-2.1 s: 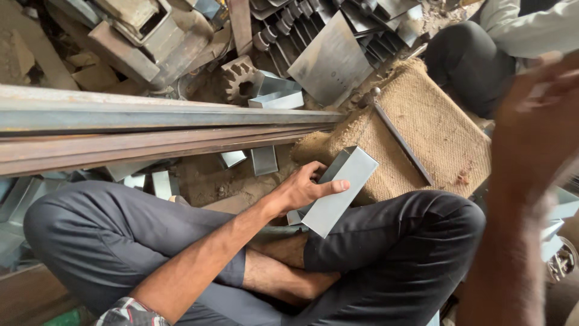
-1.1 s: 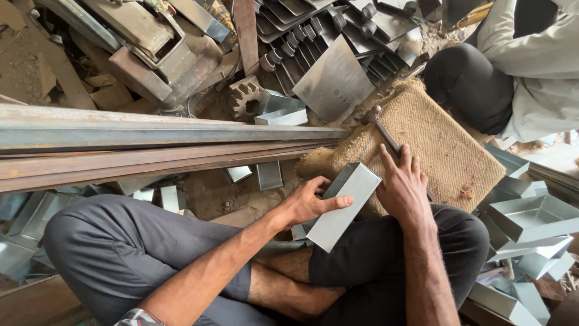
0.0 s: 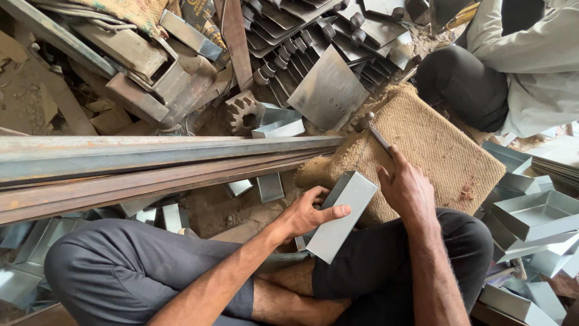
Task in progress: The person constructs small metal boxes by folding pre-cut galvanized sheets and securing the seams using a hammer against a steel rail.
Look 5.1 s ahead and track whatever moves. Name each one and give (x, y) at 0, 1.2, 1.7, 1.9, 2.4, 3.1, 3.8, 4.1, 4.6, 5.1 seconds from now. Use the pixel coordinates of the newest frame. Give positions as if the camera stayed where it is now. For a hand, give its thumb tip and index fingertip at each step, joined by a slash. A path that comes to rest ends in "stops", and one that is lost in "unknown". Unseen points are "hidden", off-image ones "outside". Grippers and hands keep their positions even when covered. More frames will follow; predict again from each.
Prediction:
right hand: (379, 170)/(395, 147) (382, 171)/(399, 144) (383, 176)/(394, 147) (384, 176)/(395, 148) (415, 156)/(468, 119) (420, 155)/(487, 121) (439, 156)/(415, 165) (380, 180)/(382, 162) (379, 179)/(378, 162) (438, 133)/(507, 98)

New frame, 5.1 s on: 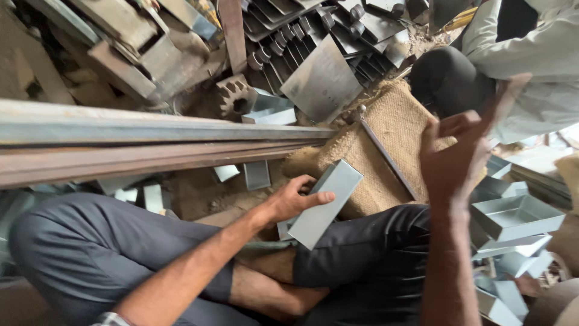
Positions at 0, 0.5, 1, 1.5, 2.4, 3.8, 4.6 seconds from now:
folded galvanized metal box: (325, 204) (328, 204) (330, 203) (328, 204) (324, 202) (329, 196) (289, 149)
left hand: (328, 198)/(317, 185) (333, 198)/(321, 190) (332, 199)/(320, 191) (331, 199)/(320, 189) (326, 197)/(315, 185) (329, 203)/(320, 176) (286, 150)/(295, 153)
right hand: (432, 125)/(502, 93) (362, 164)/(383, 130) (365, 167)/(384, 135) (365, 167)/(383, 135) (379, 113)/(374, 111) (367, 167)/(384, 134) (365, 167)/(382, 137)

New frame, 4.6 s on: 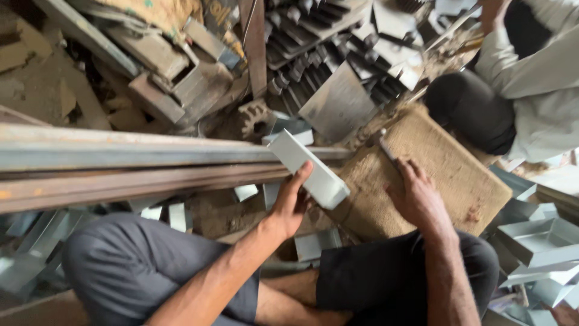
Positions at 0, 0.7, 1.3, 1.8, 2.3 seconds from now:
folded galvanized metal box: (309, 169) (308, 172) (322, 177) stops
left hand: (308, 171)/(315, 173) (312, 172)/(310, 168) (324, 180)/(317, 173) stops
right hand: (385, 189)/(402, 159) (384, 196)/(401, 155) (386, 176)/(395, 153) (385, 177)/(392, 159) (393, 168)/(415, 140)

